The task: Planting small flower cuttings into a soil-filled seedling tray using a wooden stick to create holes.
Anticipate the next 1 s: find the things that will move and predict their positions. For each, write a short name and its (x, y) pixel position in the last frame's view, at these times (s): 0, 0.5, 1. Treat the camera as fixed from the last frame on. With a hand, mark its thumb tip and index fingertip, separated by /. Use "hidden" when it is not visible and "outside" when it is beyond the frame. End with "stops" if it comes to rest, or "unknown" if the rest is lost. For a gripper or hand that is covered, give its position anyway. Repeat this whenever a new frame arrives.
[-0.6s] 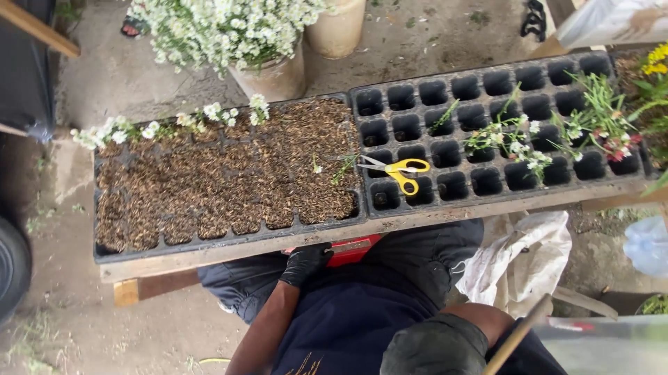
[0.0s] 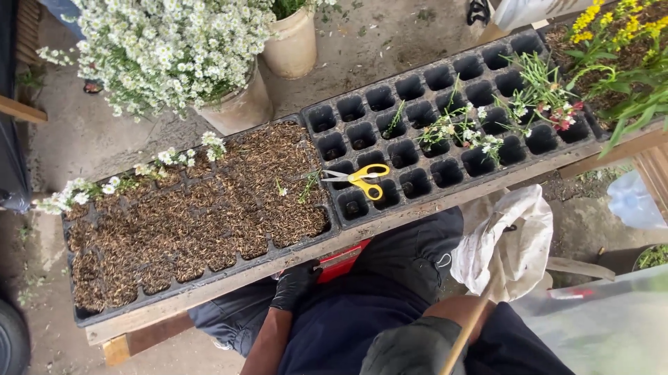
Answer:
wooden stick: (467, 331) (420, 326) (402, 157)
right hand: (455, 361)/(450, 358) outside (388, 194)/(410, 207)

